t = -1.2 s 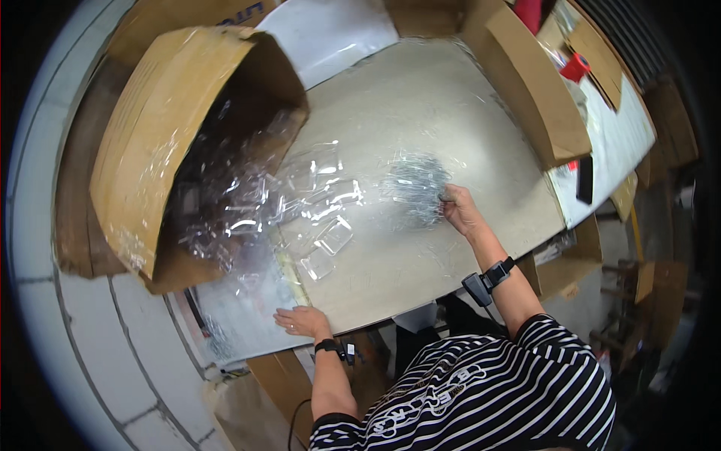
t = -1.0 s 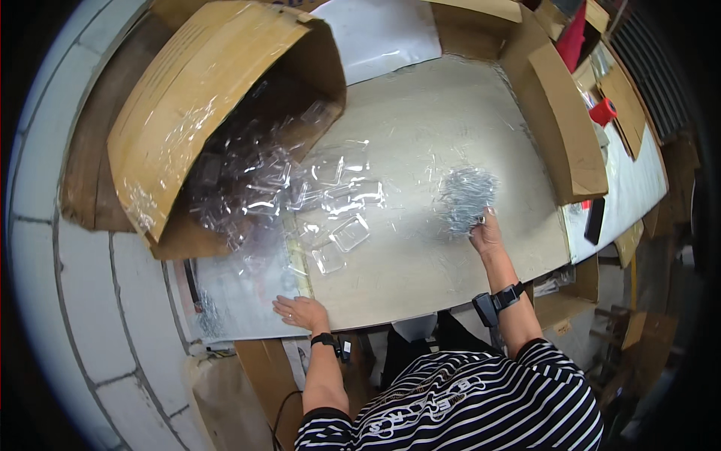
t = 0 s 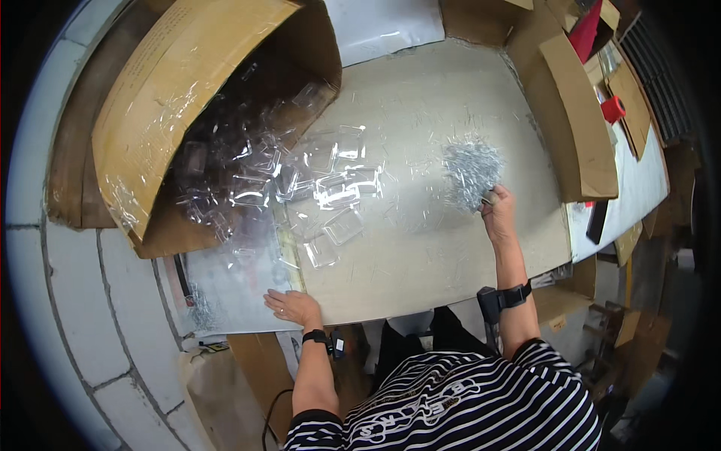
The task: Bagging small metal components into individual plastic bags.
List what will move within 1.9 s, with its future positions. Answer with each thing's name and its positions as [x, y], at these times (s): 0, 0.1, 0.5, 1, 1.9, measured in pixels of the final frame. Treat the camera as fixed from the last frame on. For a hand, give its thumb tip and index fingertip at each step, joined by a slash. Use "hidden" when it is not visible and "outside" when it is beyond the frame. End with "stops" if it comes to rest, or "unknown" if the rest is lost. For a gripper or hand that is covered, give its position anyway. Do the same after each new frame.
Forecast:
clump of thin metal pins: [472, 173] [477, 178] [463, 193] [436, 190] [445, 204]
right hand: [481, 190]/[476, 188] [487, 193]/[482, 193] [479, 199]/[475, 203] [456, 198]/[452, 200] [456, 205]/[457, 212]

